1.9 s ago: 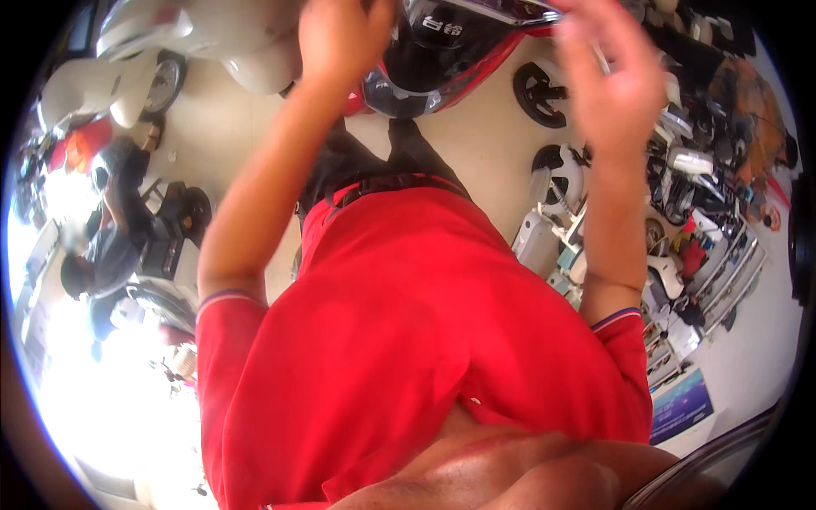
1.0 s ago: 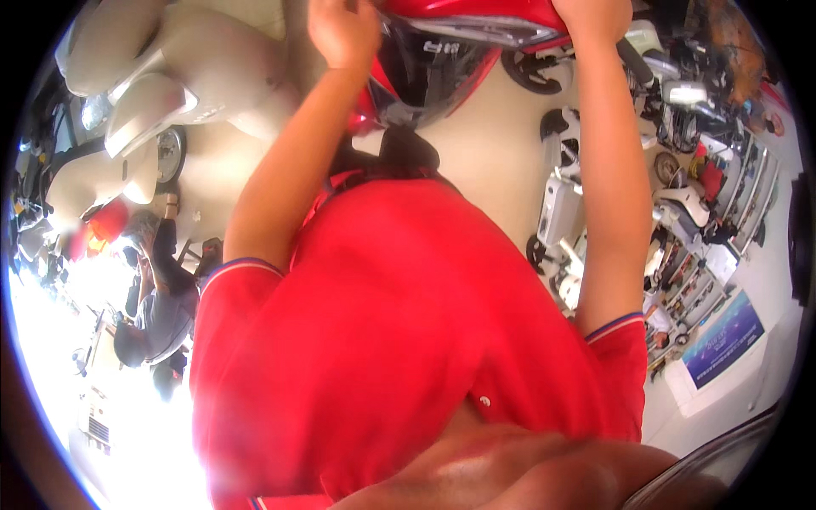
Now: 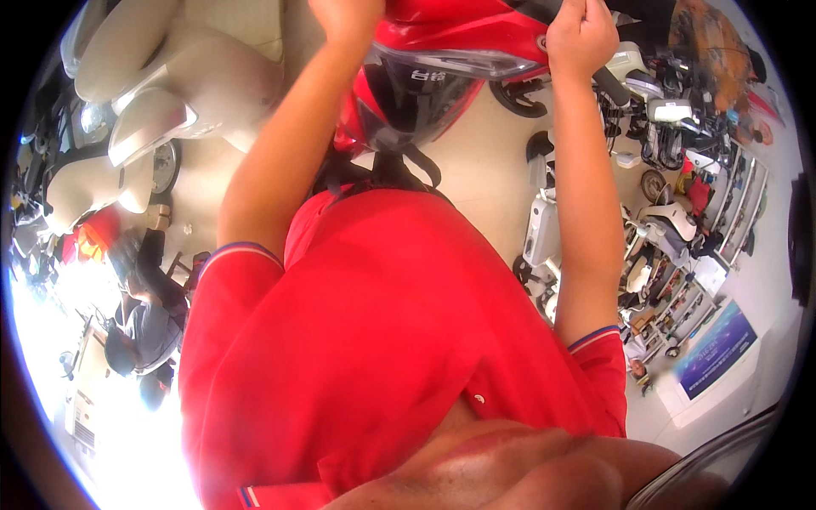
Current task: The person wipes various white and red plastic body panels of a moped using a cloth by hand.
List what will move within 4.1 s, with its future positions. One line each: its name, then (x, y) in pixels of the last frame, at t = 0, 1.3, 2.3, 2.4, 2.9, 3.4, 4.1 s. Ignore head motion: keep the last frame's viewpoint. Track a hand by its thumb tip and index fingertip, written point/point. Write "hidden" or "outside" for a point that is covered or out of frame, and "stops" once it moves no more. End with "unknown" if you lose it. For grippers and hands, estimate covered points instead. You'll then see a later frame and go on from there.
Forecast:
left hand: outside (533, 5)/(529, 1) outside (547, 5)/outside outside outside outside
right hand: outside (606, 39)/(607, 53) (582, 36)/(583, 53) (581, 38)/(581, 56) (579, 32)/(581, 45) (580, 28)/(583, 43) (576, 26)/(576, 37)

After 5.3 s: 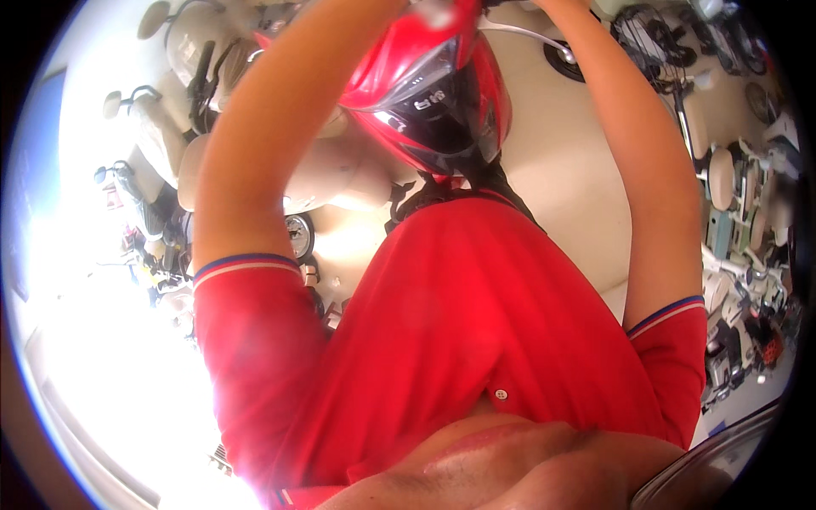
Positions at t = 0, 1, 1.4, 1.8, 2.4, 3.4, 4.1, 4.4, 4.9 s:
grey-brown cleaning cloth: hidden (334, 13) (358, 68) (380, 124) (408, 194) (283, 227) (301, 189) (307, 145) (279, 133)
left hand: outside outside outside (317, 18)/(313, 17) (398, 196)/(390, 192) (287, 234)/(278, 228) (302, 220)/(289, 201) (243, 218)/(240, 210) (251, 218)/(249, 211)
right hand: outside outside outside outside outside (468, 101)/(468, 95) (312, 198)/(311, 185) (303, 147)/(308, 130) (268, 137)/(274, 128)

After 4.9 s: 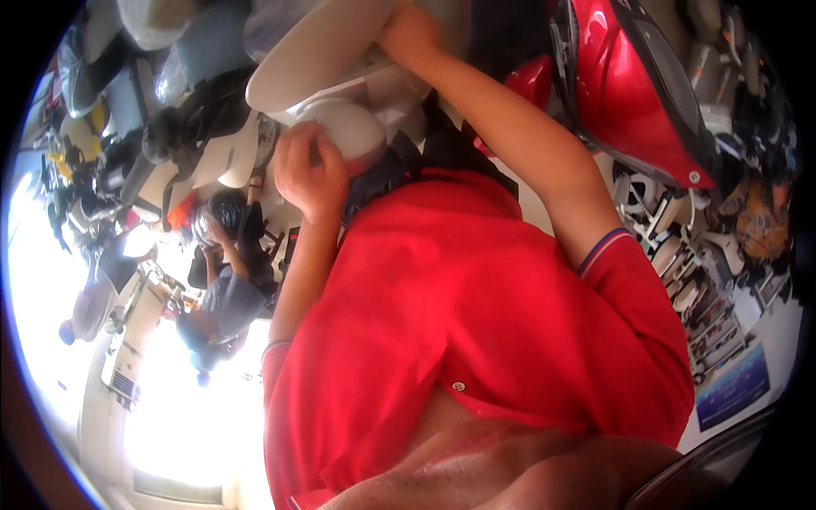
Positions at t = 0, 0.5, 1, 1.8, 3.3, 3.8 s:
grey-brown cleaning cloth: (386, 28) (421, 46) (422, 73) (376, 65) (360, 43) (172, 160)
left hand: (318, 138)/(320, 128) (323, 145)/(325, 134) (307, 151)/(312, 142) (315, 136)/(321, 129) (341, 119)/(339, 107) (182, 162)/(160, 157)
right hand: (369, 24)/(377, 17) (428, 43)/(431, 42) (427, 72)/(427, 70) (378, 56)/(384, 42) (368, 68)/(378, 55) (302, 181)/(276, 152)

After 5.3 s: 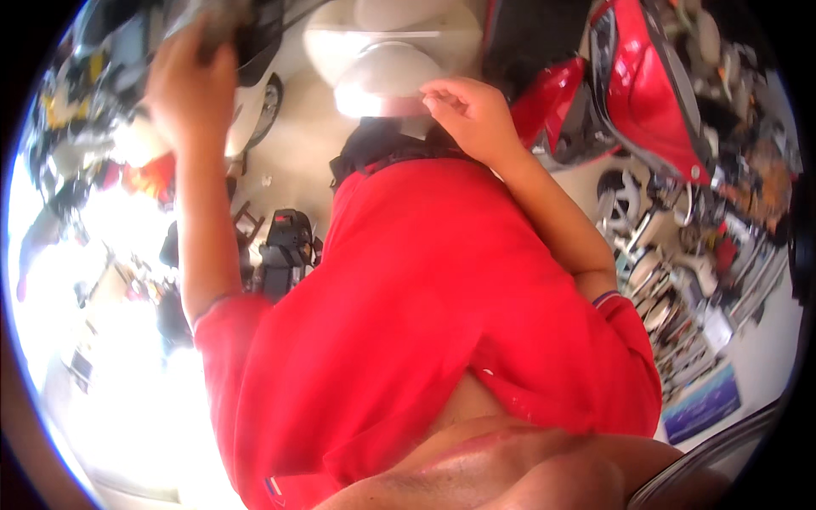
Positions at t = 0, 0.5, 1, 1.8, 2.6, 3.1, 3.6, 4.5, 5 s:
grey-brown cleaning cloth: (223, 28) (207, 1) (262, 50) (256, 73) (220, 14) (310, 29) (319, 20) (294, 54) (443, 119)
left hand: (217, 39)/(208, 11) (206, 19)/outside (277, 59)/(255, 35) (250, 75)/(235, 48) (201, 29)/(192, 7) (305, 35)/(299, 15) (320, 28)/(308, 27) (288, 63)/(282, 56) (409, 133)/(427, 118)
right hand: (432, 103)/(428, 93) (440, 146)/(440, 133) (457, 179)/(456, 171) (417, 158)/(419, 147) (415, 166)/(420, 153) (413, 170)/(417, 159) (412, 173)/(418, 165) (412, 161)/(417, 155) (432, 140)/(445, 116)

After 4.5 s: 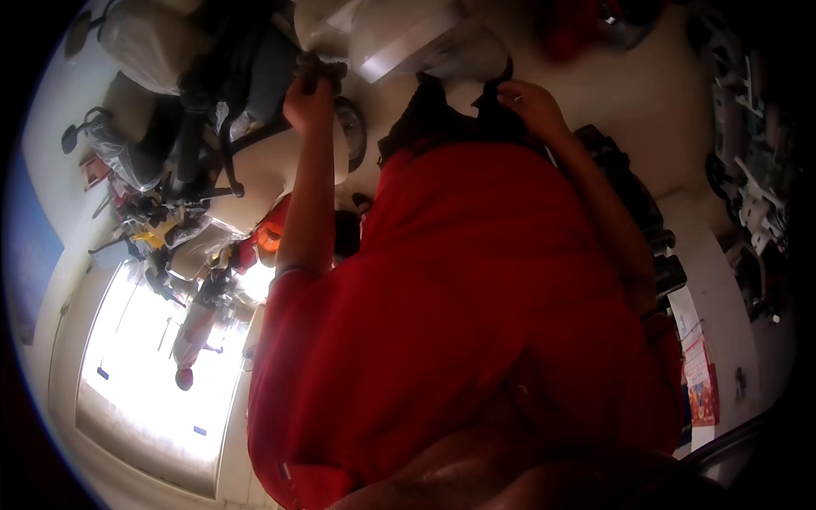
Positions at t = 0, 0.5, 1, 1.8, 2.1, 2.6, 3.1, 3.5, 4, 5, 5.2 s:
grey-brown cleaning cloth: (320, 71) (477, 32) hidden hidden hidden hidden outside outside outside outside outside
left hand: (320, 81)/(312, 79) (456, 67)/(461, 41) (420, 23)/outside (388, 30)/(393, 14) (389, 36)/(395, 21) (408, 36)/(413, 23) (411, 40)/(414, 28) (427, 26)/(428, 13) (462, 22)/(460, 7) (511, 41)/(507, 21) (516, 45)/(512, 22)
right hand: (498, 97)/(500, 89) (481, 58)/(479, 28) outside outside outside outside (301, 9)/outside outside outside outside outside

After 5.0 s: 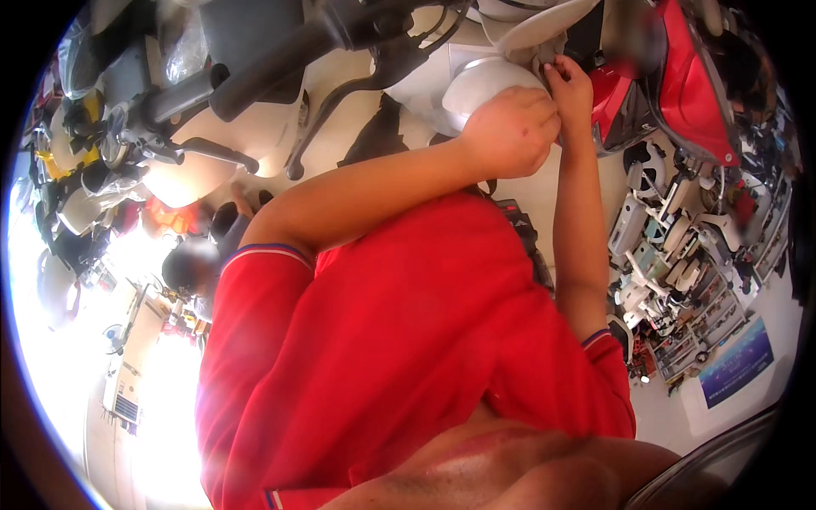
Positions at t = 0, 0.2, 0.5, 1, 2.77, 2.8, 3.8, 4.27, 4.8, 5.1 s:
grey-brown cleaning cloth: (548, 57) (549, 61) (565, 46) (565, 53) (400, 100) (392, 103) (426, 88) (479, 125) (457, 205) (448, 239)
left hand: (540, 140)/(549, 126) (543, 145)/(553, 129) (545, 145)/(556, 128) (539, 141)/(552, 128) (462, 93)/(479, 86) (461, 93)/(479, 85) (472, 82)/(486, 74) (467, 84)/(478, 73) (470, 76)/(473, 60) (463, 69)/(471, 57)
right hand: (547, 65)/(553, 58) (545, 66)/(550, 63) (554, 37)/(552, 34) (569, 47)/(567, 43) (397, 106)/(392, 109) (389, 110)/(384, 113) (416, 88)/(416, 85) (480, 120)/(475, 114) (441, 261)/(439, 257) (454, 245)/(454, 246)

